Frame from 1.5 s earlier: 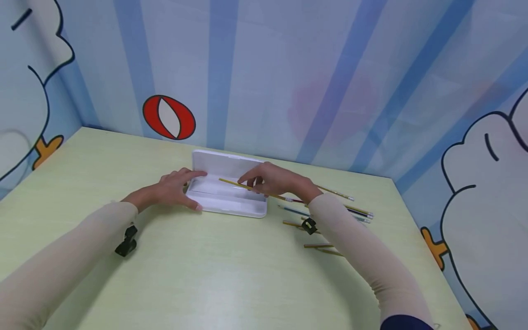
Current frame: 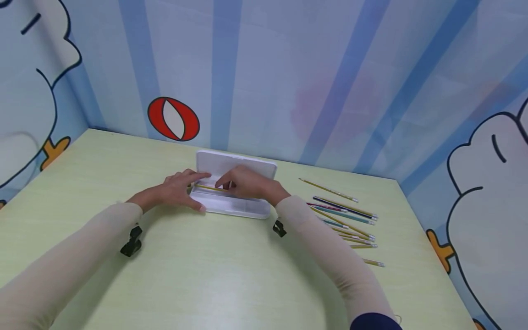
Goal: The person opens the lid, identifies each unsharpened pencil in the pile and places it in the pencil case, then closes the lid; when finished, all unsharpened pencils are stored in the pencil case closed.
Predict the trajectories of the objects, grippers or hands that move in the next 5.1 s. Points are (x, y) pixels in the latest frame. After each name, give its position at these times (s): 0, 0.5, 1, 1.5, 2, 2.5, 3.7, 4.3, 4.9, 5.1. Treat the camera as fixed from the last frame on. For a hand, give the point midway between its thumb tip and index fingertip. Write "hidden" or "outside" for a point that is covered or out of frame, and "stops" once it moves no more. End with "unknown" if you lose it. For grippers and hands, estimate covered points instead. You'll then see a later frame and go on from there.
right hand: (223, 189) (223, 190) (224, 189) (238, 186) (276, 183) (306, 190) (333, 200) stops

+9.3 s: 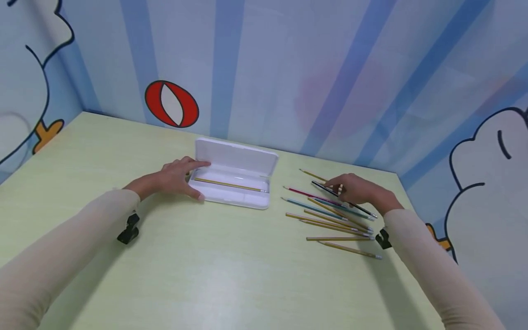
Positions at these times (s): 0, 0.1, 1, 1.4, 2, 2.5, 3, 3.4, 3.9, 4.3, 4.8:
black pencil: (343, 199) (343, 199) (318, 196) (300, 192) (271, 186) (255, 181) (248, 178) (241, 179) (236, 179) (232, 181) (231, 182)
right hand: (325, 189) (325, 188) (303, 188) (285, 186) (260, 182) (247, 176) (240, 174) (234, 175) (229, 175) (224, 178) (225, 178)

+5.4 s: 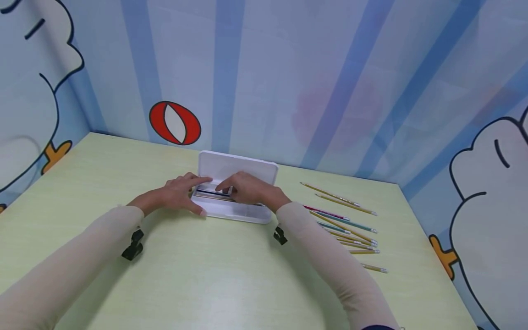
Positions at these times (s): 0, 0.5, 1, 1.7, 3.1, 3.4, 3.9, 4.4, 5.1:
right hand: (226, 191) (227, 191) (229, 191) (254, 188) (312, 202) (317, 207) (325, 213) (330, 216) (340, 220)

